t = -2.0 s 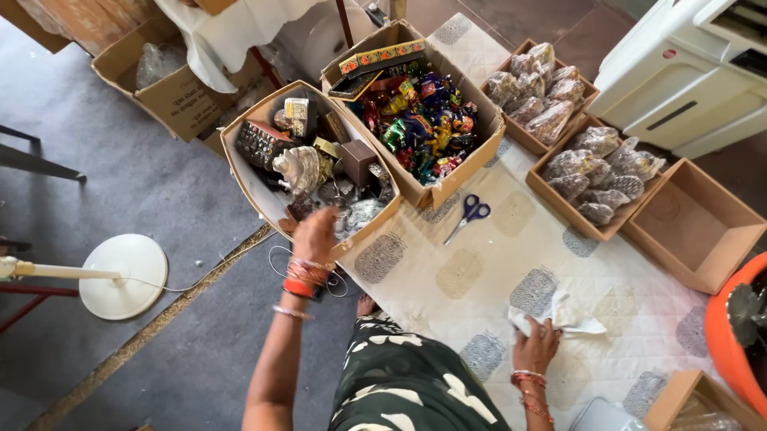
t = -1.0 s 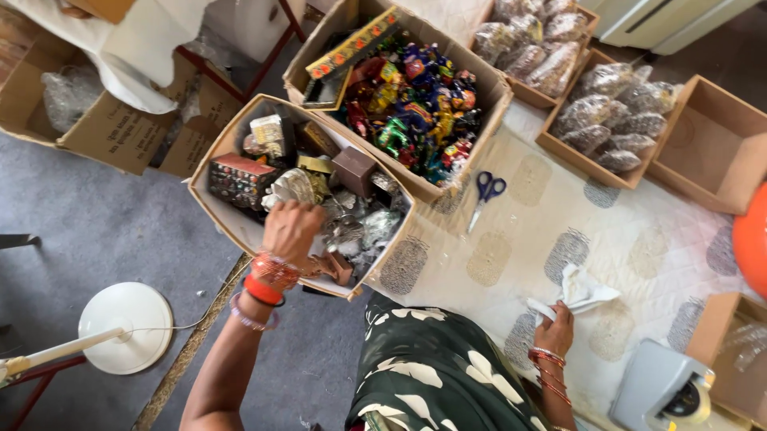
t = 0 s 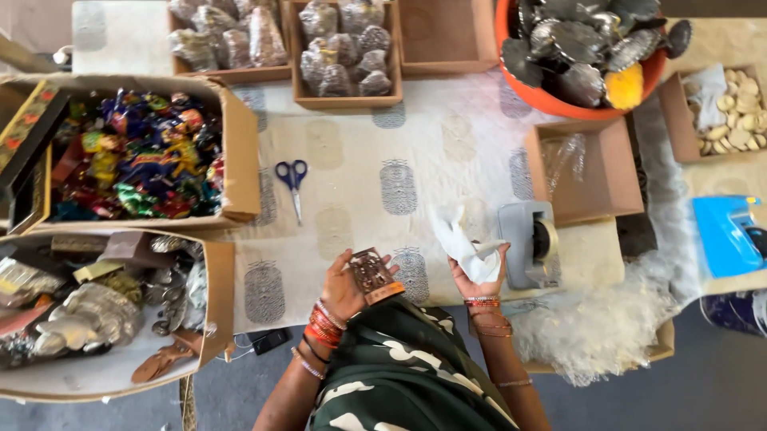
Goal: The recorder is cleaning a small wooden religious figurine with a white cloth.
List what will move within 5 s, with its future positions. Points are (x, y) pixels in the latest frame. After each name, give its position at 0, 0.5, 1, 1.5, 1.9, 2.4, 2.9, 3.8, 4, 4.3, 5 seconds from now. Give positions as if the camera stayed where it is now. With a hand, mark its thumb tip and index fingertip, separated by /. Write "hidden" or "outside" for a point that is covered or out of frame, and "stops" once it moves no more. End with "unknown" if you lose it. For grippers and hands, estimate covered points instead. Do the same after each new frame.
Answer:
small copper-brown carved figurine plaque: (375, 275) (363, 256) (372, 233) (367, 223) (370, 226) (370, 226) (370, 226) (370, 226) (370, 226) (369, 229) (368, 233)
white cloth: (467, 245) (442, 237) (429, 229) (442, 245) (426, 238) (448, 245) (447, 252) (439, 236) (437, 238) (424, 228) (426, 250)
left hand: (350, 251)/(377, 254) (331, 246)/(364, 242) (367, 237)/(368, 230) (380, 228)/(373, 221) (410, 232)/(416, 228) (410, 252)/(429, 245) (400, 252)/(435, 243) (413, 236)/(434, 221) (408, 241)/(436, 224) (399, 222)/(417, 203) (372, 234)/(362, 212)
right hand: (509, 246)/(483, 236) (491, 234)/(461, 243) (441, 241)/(449, 238) (470, 220)/(462, 221) (441, 233)/(447, 226) (489, 251)/(484, 246) (476, 227)/(475, 227) (469, 234)/(460, 208) (453, 238)/(451, 219) (457, 231)/(464, 224) (429, 258)/(424, 249)

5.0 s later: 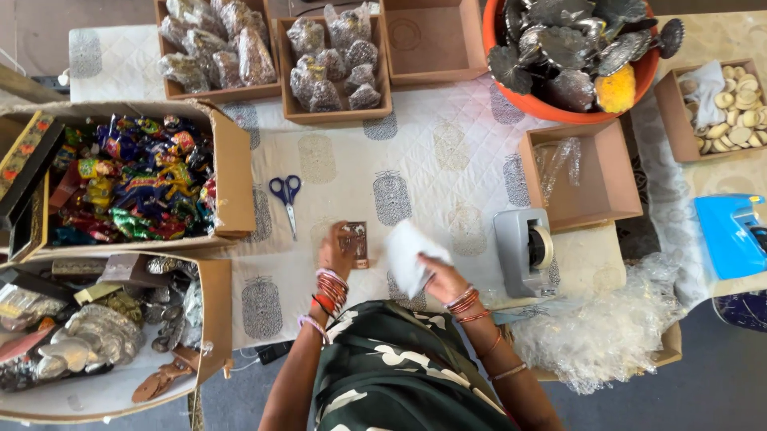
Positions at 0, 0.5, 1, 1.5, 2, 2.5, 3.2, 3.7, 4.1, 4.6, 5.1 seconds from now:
white cloth: (413, 255) (461, 239) (440, 242) (437, 253) (438, 256) (437, 253) (428, 247) (428, 245) (429, 246) (430, 249) (429, 242)
left hand: (359, 244)/(346, 223) (354, 255)/(337, 236) (340, 247)/(327, 228) (224, 222)/(215, 198) (174, 182)/(168, 177) (217, 241)/(207, 228) (117, 321)/(111, 308) (168, 351)/(163, 337) (156, 316)/(162, 306) (187, 313)/(189, 308) (173, 262)/(171, 249)
right hand: (416, 262)/(412, 253) (468, 243)/(459, 234) (444, 250)/(444, 241) (445, 259)/(447, 241) (451, 261)/(451, 246) (448, 258)/(446, 245) (442, 251)/(436, 235) (440, 253)/(434, 237) (441, 252)/(436, 238) (441, 255)/(436, 238) (442, 248)/(440, 232)

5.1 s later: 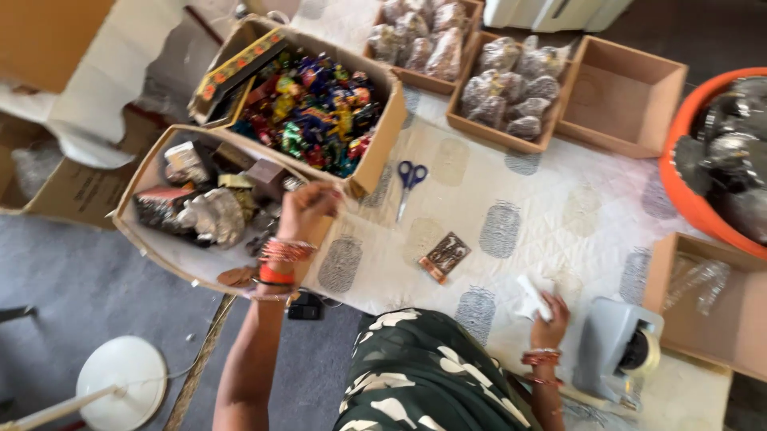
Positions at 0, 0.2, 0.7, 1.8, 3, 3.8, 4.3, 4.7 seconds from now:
white cloth: (532, 297) (528, 283) (574, 284) stops
small crumpled wad of used tape: (337, 196) (417, 218) (595, 287) hidden (592, 323) hidden hidden outside
left hand: (331, 197)/(334, 186) (409, 216)/(411, 199) (541, 296)/(545, 293) (536, 332)/(543, 313) (539, 326)/(537, 312) (593, 328)/(603, 313) (541, 274)/(545, 278) (470, 261)/(475, 263)
right hand: (541, 310)/(548, 293) (516, 308)/(530, 274) (565, 299)/(559, 279) (563, 356)/(584, 347) (560, 336)/(563, 314) (640, 328)/(641, 299) (658, 326)/(653, 324) outside

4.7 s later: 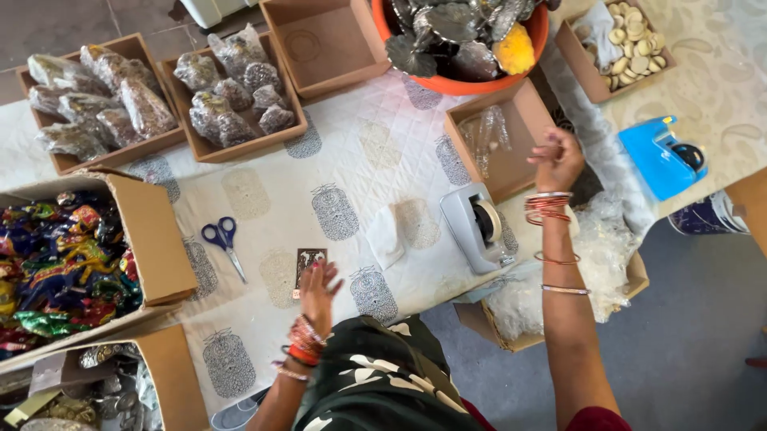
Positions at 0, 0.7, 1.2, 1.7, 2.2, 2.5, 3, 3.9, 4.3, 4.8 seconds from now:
left hand: (315, 269)/(325, 263) (316, 295)/(300, 268) (326, 295)/(292, 268) (326, 294)/(286, 274) (327, 293)/(287, 272) (327, 294)/(287, 272) (326, 293)/(286, 272) (327, 292)/(288, 271) (332, 286)/(286, 267) (339, 285)/(308, 261)
right hand: (548, 137)/(550, 128) (454, 261)/(459, 250) (504, 251)/(500, 251) (506, 259)/(502, 255) (518, 260)/(511, 259) (514, 266)/(514, 261) (511, 268)/(515, 261) (509, 266)/(515, 260) (509, 265)/(518, 258) (504, 274)/(510, 262)

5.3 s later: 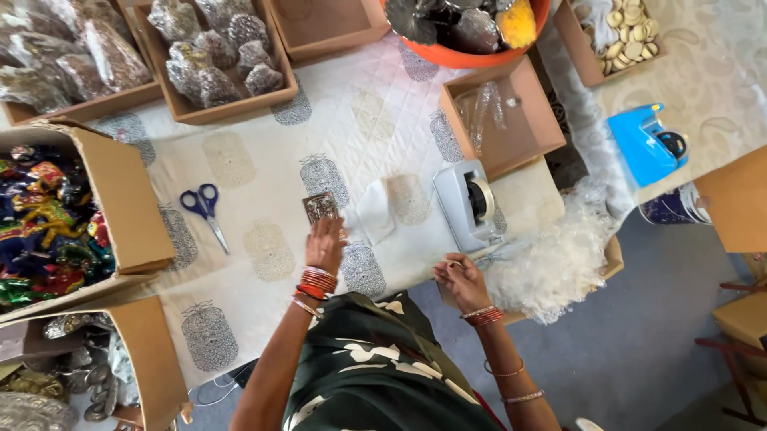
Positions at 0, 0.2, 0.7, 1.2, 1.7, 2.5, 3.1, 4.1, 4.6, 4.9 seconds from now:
small copper-brown carved figurine plaque: (322, 214) (318, 221) (318, 221) (318, 221) (318, 221) (318, 221) (318, 221) (318, 221) (315, 226) (314, 235)
white cloth: (374, 212) (374, 212) (374, 212) (374, 212) (374, 212) (374, 212) (374, 212) (365, 207) (337, 225) (330, 231)
short strip of clear tape: (454, 265) (429, 265) (347, 267) (238, 325) outside outside hidden hidden hidden hidden
left hand: (344, 240)/(341, 221) (368, 246)/(367, 238) (344, 273)/(341, 268) (255, 318)/(247, 321) outside outside outside (124, 386)/(98, 385) (314, 238)/(300, 228) (303, 236)/(303, 236)
right hand: (452, 264)/(447, 256) (417, 257)/(410, 245) (356, 262)/(347, 246) (322, 278)/(310, 273) (342, 252)/(334, 247) (340, 256)/(333, 251) (341, 256)/(334, 251) (348, 239)/(350, 206) (342, 237)/(328, 228) (340, 249)/(323, 233)

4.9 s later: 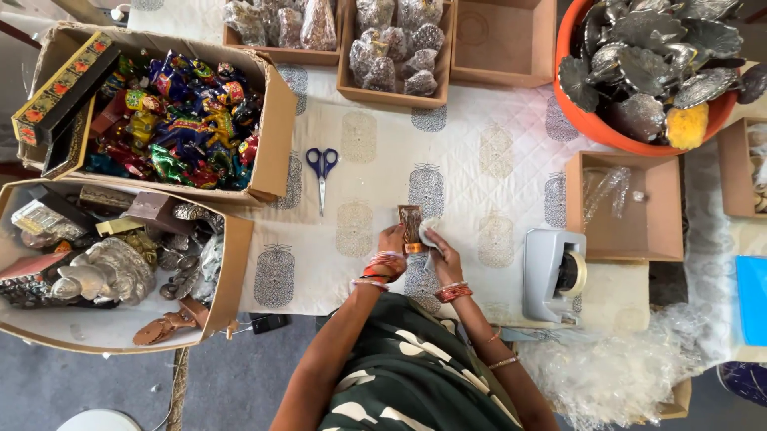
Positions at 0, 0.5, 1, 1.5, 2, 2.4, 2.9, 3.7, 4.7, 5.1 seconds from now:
small copper-brown carved figurine plaque: (411, 229) (417, 220) (414, 206) (410, 211) (408, 211) (404, 207) (406, 212) (407, 216) (418, 255) (428, 257)
white cloth: (429, 231) (413, 239) (405, 227) (412, 230) (405, 230) (398, 235) (392, 243) (393, 244) (492, 266) (466, 291)
left hand: (403, 225)/(401, 225) (402, 233)/(409, 237) (382, 205)/(418, 200) (389, 208)/(406, 194) (398, 214)/(412, 196) (385, 212)/(405, 192) (384, 217)/(404, 195) (379, 216)/(407, 196) (382, 231)/(443, 216) (395, 247)/(438, 224)
right hand: (434, 251)/(427, 230) (414, 256)/(411, 233) (415, 251)/(400, 233) (427, 246)/(415, 232) (431, 243)/(412, 232) (421, 251)/(405, 235) (402, 269)/(387, 253) (401, 277)/(384, 255) (505, 274)/(507, 249) (483, 293)/(484, 275)

